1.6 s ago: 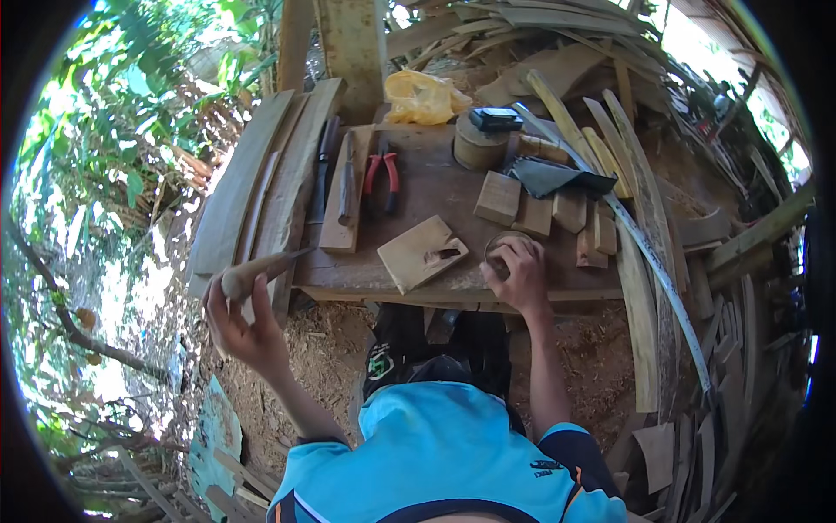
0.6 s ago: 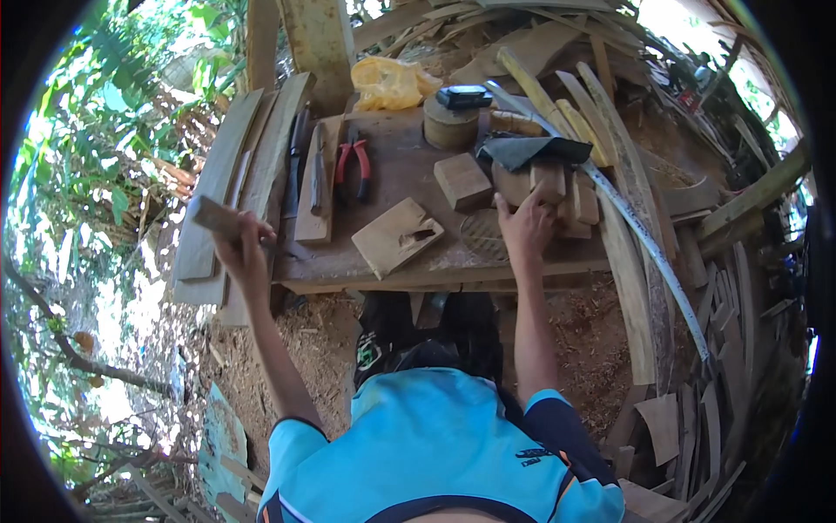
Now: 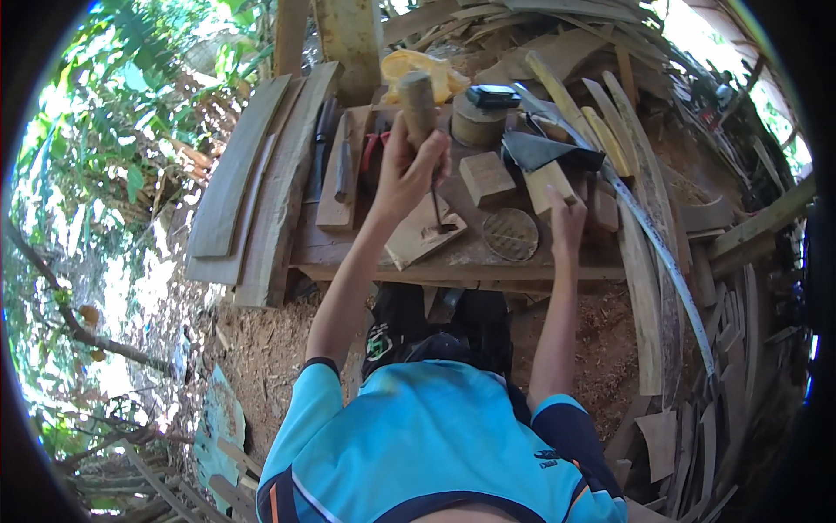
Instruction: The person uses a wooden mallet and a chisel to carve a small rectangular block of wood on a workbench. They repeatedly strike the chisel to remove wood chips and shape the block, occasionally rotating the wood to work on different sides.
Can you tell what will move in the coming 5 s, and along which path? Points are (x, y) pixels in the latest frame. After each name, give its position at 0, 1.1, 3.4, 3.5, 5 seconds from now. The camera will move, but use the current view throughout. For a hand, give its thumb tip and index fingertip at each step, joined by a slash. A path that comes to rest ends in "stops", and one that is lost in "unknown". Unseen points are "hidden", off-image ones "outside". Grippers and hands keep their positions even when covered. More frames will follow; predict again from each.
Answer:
wooden-handled chisel: (423, 137) (465, 134) (396, 160) (395, 165) (372, 172)
flat wooden block with carved slot: (426, 233) (426, 233) (426, 233) (426, 233) (416, 246)
long pale wooden mallet block: (550, 188) (545, 194) (532, 261) (525, 270) (466, 285)
left hand: (436, 131)/(437, 111) (461, 115)/(485, 136) (401, 148)/(417, 149) (399, 157)/(410, 154) (389, 170)/(384, 159)
right hand: (549, 189)/(553, 187) (544, 205)/(550, 199) (560, 278)/(565, 274) (547, 290)/(551, 285) (474, 315)/(490, 299)

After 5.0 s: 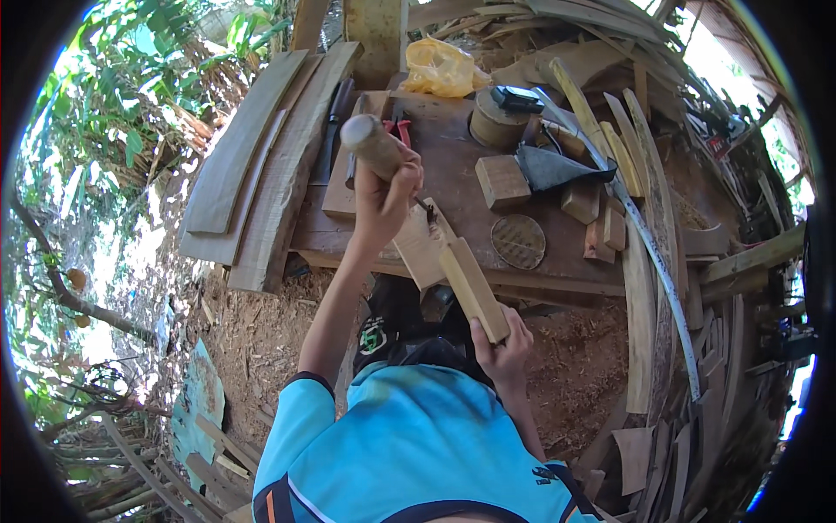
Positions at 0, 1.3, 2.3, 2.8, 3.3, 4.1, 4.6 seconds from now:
wooden-handled chisel: (389, 163) (453, 127) (464, 130) (467, 127) (470, 128) (475, 129) (460, 125)
long pale wooden mallet block: (474, 289) (483, 274) (483, 274) (483, 274) (512, 248) (680, 45) (532, 73)
left hand: (408, 163)/(404, 150) (467, 122)/(468, 123) (486, 135)/(484, 128) (485, 130)/(485, 124) (485, 129)/(487, 127) (496, 128)/(496, 128) (480, 128)/(477, 132)
right hand: (477, 319)/(494, 304) (491, 299)/(501, 290) (492, 300)/(502, 291) (493, 301)/(502, 290) (539, 265)/(543, 258) (652, 72)/(664, 59) (608, 103)/(605, 66)

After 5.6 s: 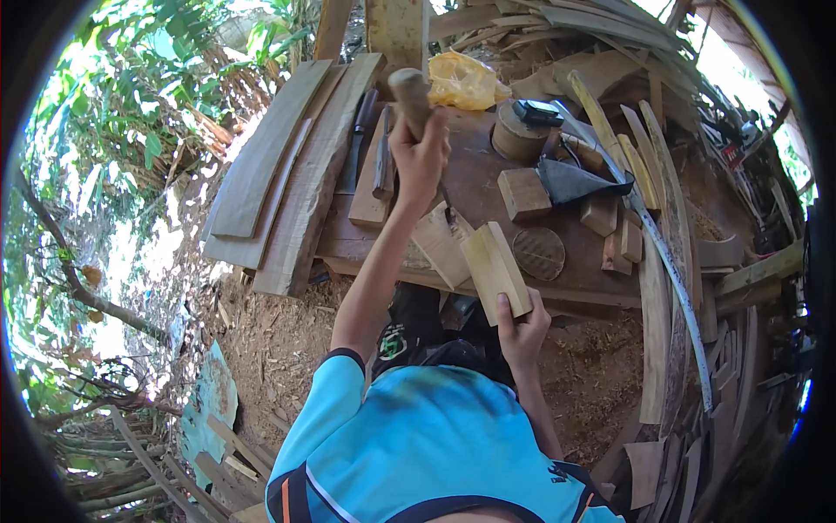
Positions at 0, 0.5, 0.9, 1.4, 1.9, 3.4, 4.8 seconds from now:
wooden-handled chisel: (419, 124) (455, 133) (473, 132) (508, 146) (511, 148) (421, 138) (489, 136)
long pale wooden mallet block: (495, 272) (498, 271) (498, 269) (498, 270) (551, 231) (514, 251) (562, 184)
left hand: (440, 110)/(442, 121) (476, 129)/(470, 135) (495, 137)/(489, 138) (533, 156)/(524, 145) (537, 159)/(529, 152) (450, 135)/(442, 140) (513, 151)/(507, 150)
right hand: (506, 295)/(513, 290) (506, 293)/(513, 290) (507, 292)/(514, 288) (508, 291)/(516, 287) (573, 251)/(578, 246) (527, 270)/(532, 268) (583, 203)/(587, 192)

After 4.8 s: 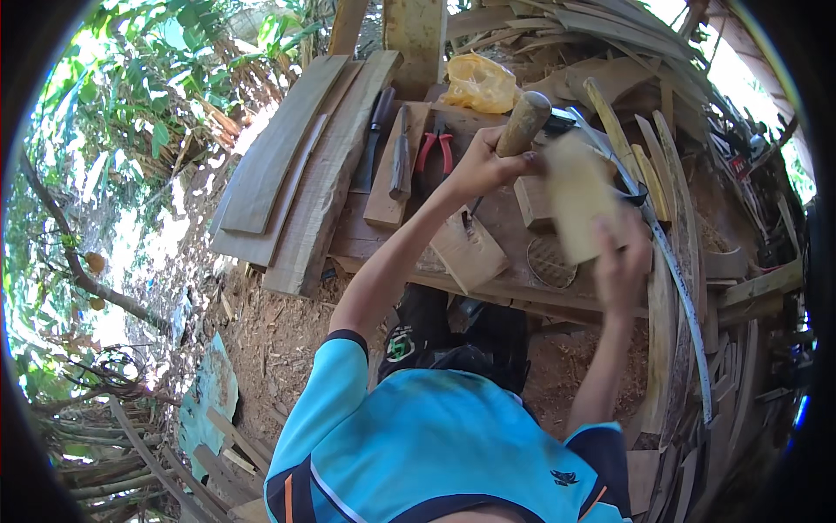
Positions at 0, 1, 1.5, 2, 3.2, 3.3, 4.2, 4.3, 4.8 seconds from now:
wooden-handled chisel: (512, 144) (502, 133) (516, 139) (516, 145) (524, 144) (531, 143) (535, 140) (548, 155) (532, 151)
long pale wooden mallet block: (583, 196) hidden (705, 26) (594, 87) (645, 167) (576, 234) (458, 304) (458, 305) (495, 294)
left hand: (536, 160)/(529, 158) (523, 148)/(522, 151) (537, 153)/(532, 154) (541, 158)/(534, 157) (547, 158)/(539, 154) (553, 158)/(547, 153) (557, 155)/(550, 150) (566, 177)/(561, 171) (554, 167)/(550, 157)

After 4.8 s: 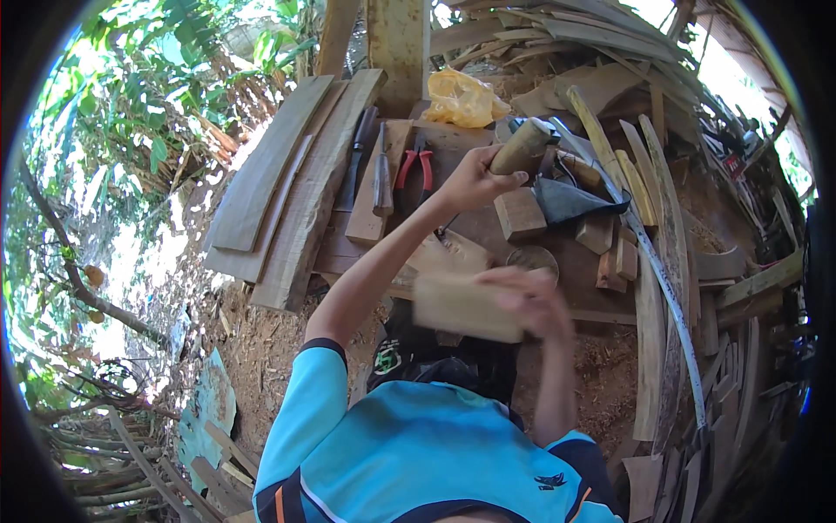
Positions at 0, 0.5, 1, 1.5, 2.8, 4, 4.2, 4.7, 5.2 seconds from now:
wooden-handled chisel: (503, 163) (491, 164) (471, 164) (489, 183) (413, 149) (477, 160) (473, 144) (389, 143) (493, 170)
long pale wooden mallet block: (469, 306) (550, 106) (616, 111) (476, 229) (476, 206) (477, 209) (475, 207) (475, 206) (473, 216)
left hand: (526, 178)/(522, 168) (513, 177)/(510, 166) (499, 181)/(490, 176) (518, 198)/(503, 193) (407, 140)/(426, 138) (476, 155)/(485, 163) (481, 140)/(486, 149) (378, 117)/(396, 131) (502, 165)/(504, 175)
right hand: (498, 300)/(482, 279) (587, 101)/(584, 76) (642, 138)/(642, 116) (483, 224)/(507, 208) (475, 221)/(498, 202) stops

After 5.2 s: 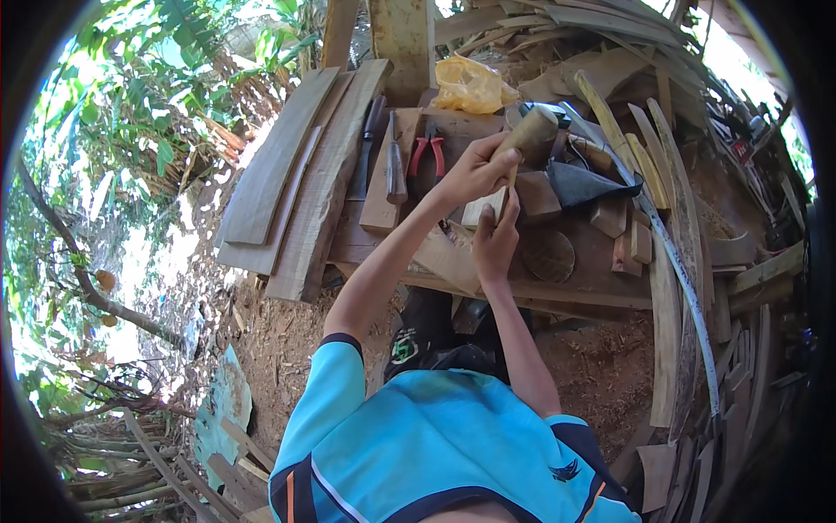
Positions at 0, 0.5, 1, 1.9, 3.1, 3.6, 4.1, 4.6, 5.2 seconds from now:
wooden-handled chisel: (507, 153) (474, 133) (475, 132) (447, 131) (544, 207) (496, 170) (531, 176) (530, 188) (456, 164)
long pale wooden mallet block: (487, 201) (534, 122) (539, 42) (537, 146) (466, 182) (466, 182) (466, 182) (466, 182) hidden
left hand: (515, 148)/(518, 158) (475, 127)/(484, 145) (474, 131)/(483, 145) (438, 124)/(461, 145) (469, 304)/(431, 235) (466, 304)/(426, 236) (467, 304)/(427, 236) (458, 301)/(425, 231) (453, 307)/(433, 234)
right hand: (491, 206)/(514, 186) (570, 134)/(575, 106) (581, 17)/outside (554, 146)/(555, 128) (563, 177)/(562, 185) (479, 141)/(492, 148) (546, 131)/(555, 141) (531, 149)/(538, 159) (428, 146)/(449, 130)

